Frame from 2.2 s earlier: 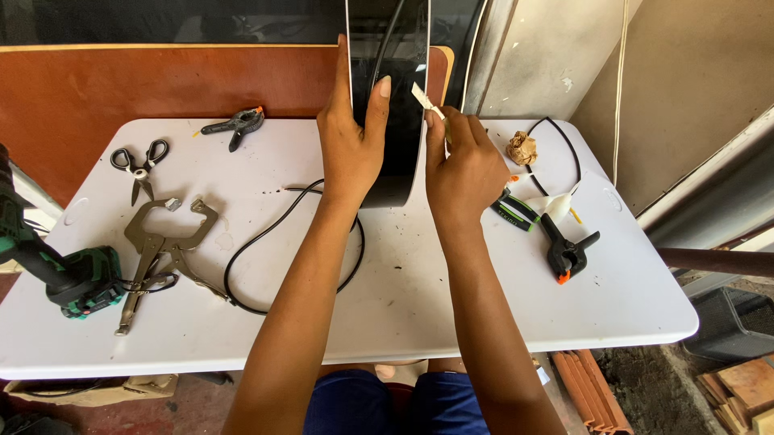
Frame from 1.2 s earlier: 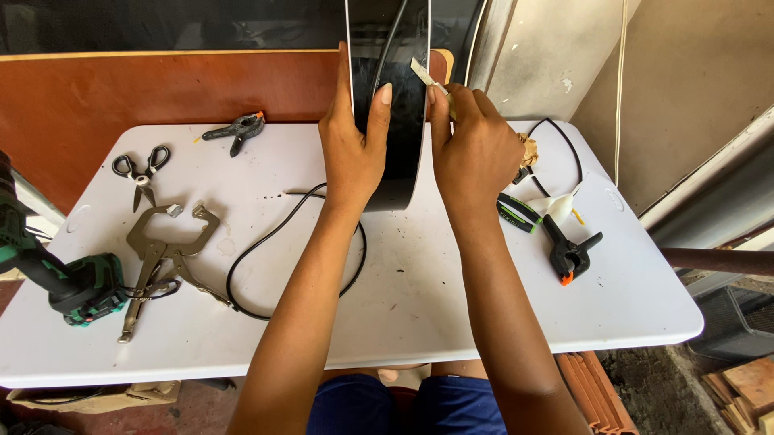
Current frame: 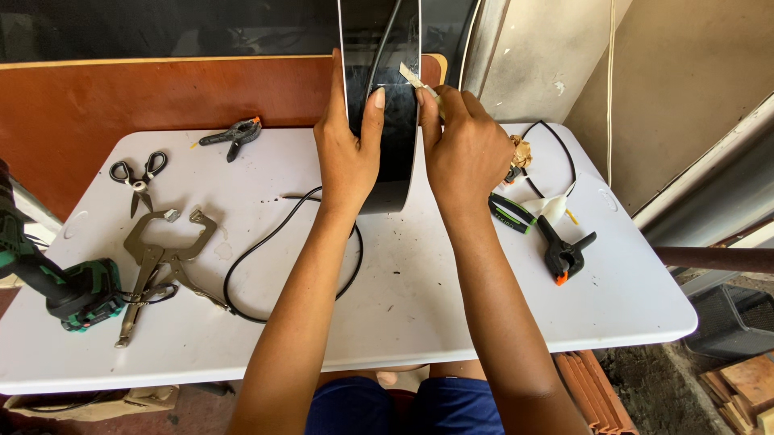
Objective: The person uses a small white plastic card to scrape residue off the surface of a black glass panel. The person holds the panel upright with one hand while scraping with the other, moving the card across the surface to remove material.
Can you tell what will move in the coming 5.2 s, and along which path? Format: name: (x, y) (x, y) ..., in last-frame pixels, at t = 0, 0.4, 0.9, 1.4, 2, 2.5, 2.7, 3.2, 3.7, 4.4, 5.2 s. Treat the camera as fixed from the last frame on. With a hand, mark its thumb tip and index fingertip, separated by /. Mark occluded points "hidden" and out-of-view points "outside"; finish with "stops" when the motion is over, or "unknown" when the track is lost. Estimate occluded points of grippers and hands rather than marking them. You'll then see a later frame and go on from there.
right hand: (423, 93)/(439, 99) (421, 88)/(438, 93) (424, 90)/(441, 99) (425, 88)/(442, 98) (422, 88)/(442, 96) (429, 96)/(443, 116) (426, 88)/(445, 101) (429, 93)/(446, 118) (426, 90)/(442, 107) (427, 94)/(445, 121) (424, 89)/(445, 114)

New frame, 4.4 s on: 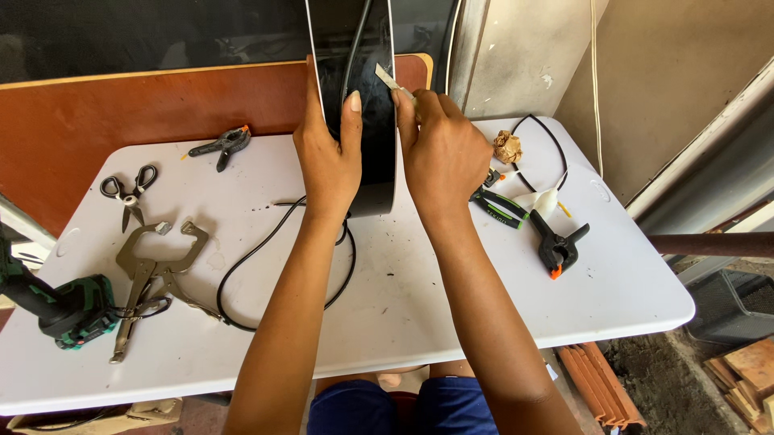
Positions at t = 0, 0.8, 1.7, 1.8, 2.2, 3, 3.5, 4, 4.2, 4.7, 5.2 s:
black curved panel with white edges and attached cord: (354, 101) (354, 106) (353, 88) (351, 79) (352, 66) stops
small scraper knife with pale blade: (399, 91) (397, 83) (397, 83) (397, 86) (400, 92) (400, 78) (396, 72) (401, 86) (402, 84) (403, 59) (400, 51)
right hand: (399, 93)/(420, 119) (396, 89)/(420, 112) (395, 88)/(414, 106) (392, 88)/(413, 98) (397, 95)/(418, 104) (395, 83)/(416, 93) (392, 74)/(414, 88) (396, 91)/(417, 103) (396, 90)/(419, 100) (403, 64)/(423, 80) (398, 52)/(419, 71)

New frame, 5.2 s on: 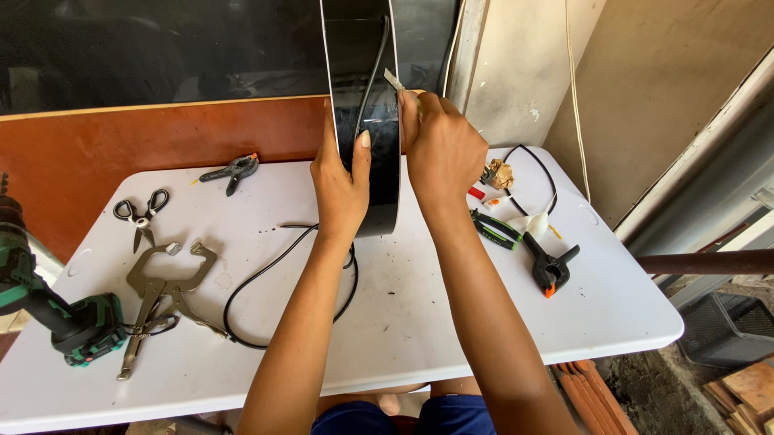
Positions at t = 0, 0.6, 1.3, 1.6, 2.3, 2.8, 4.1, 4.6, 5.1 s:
small scraper knife with pale blade: (405, 93) (407, 126) (405, 123) (403, 117) (405, 122) (405, 121) (404, 114) (406, 98) (404, 98)
right hand: (404, 94)/(421, 110) (403, 129)/(424, 138) (403, 129)/(420, 135) (398, 122)/(418, 129) (402, 125)/(420, 137) (403, 125)/(420, 134) (402, 118)/(419, 129) (403, 101)/(421, 116) (401, 98)/(420, 117)

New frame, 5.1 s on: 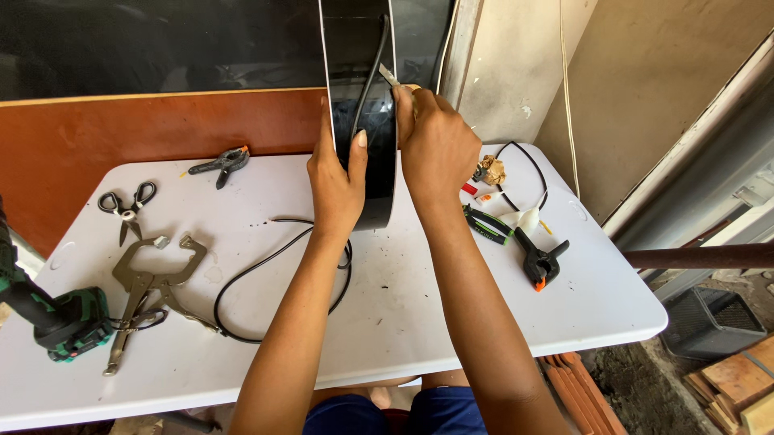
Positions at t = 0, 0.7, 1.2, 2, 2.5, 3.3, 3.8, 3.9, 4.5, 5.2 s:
small scraper knife with pale blade: (400, 88) (393, 132) (399, 126) (413, 127) (414, 121) (414, 121) (417, 127) (417, 126) (412, 112) (410, 128)
left hand: (361, 134)/(324, 98) (361, 134)/(324, 99) (362, 133)/(327, 100) (375, 129)/(338, 93) stops
right hand: (398, 88)/(416, 108) (389, 136)/(405, 144) (396, 128)/(412, 139) (410, 129)/(425, 137) (411, 125)/(426, 134) (413, 125)/(429, 131) (415, 131)/(431, 138) (415, 130)/(430, 136) (409, 116)/(424, 125) (407, 131)/(424, 140)

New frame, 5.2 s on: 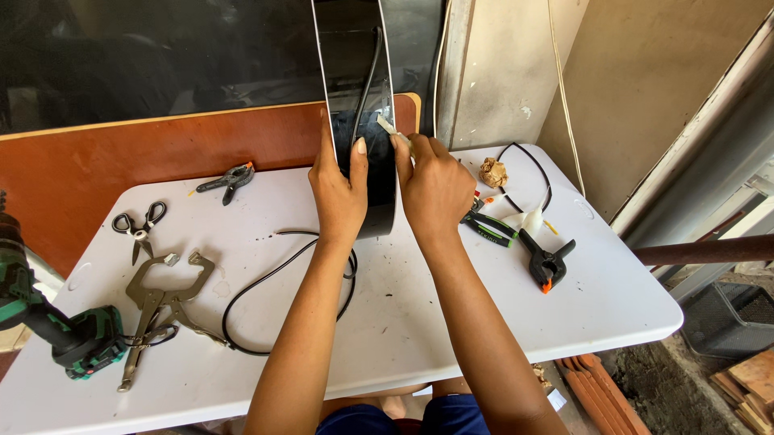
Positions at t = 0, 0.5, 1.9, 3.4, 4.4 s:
black curved panel with white edges and attached cord: (360, 114) (361, 115) (352, 116) (352, 127) (351, 127)
small scraper knife with pale blade: (398, 137) (398, 118) (390, 118) (390, 129) (393, 140)
right hand: (394, 139)/(412, 147) (395, 122)/(413, 130) (388, 123)/(406, 131) (386, 133)/(405, 138) (391, 144)/(406, 150)

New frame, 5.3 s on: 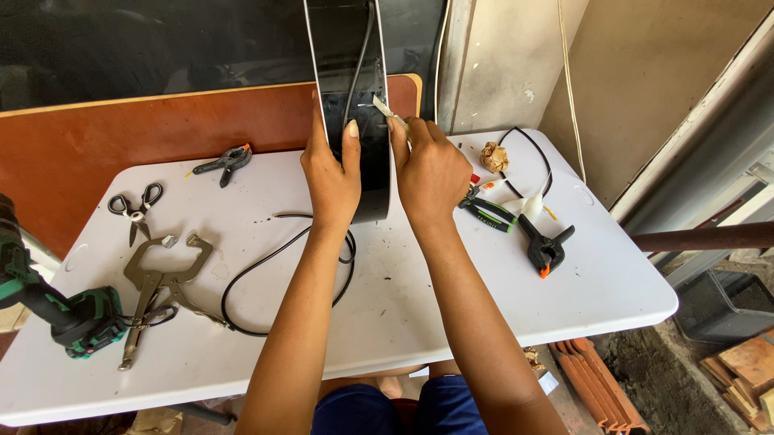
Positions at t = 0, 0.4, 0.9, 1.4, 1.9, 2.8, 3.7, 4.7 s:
small scraper knife with pale blade: (394, 118) (398, 110) (396, 106) (397, 82) (404, 99) (405, 175) (392, 155) (387, 108)
left hand: (351, 125)/(317, 92) (356, 121)/(323, 90) (353, 123)/(317, 90) (359, 119)/(321, 86) (347, 124)/(312, 91) (362, 178)/(322, 140) (348, 140)/(314, 110) (342, 109)/(310, 93)
right hand: (391, 121)/(408, 129) (395, 113)/(411, 123) (394, 108)/(411, 121) (394, 85)/(413, 102) (402, 103)/(413, 106) (386, 171)/(388, 168) (367, 161)/(380, 137) (387, 113)/(402, 121)

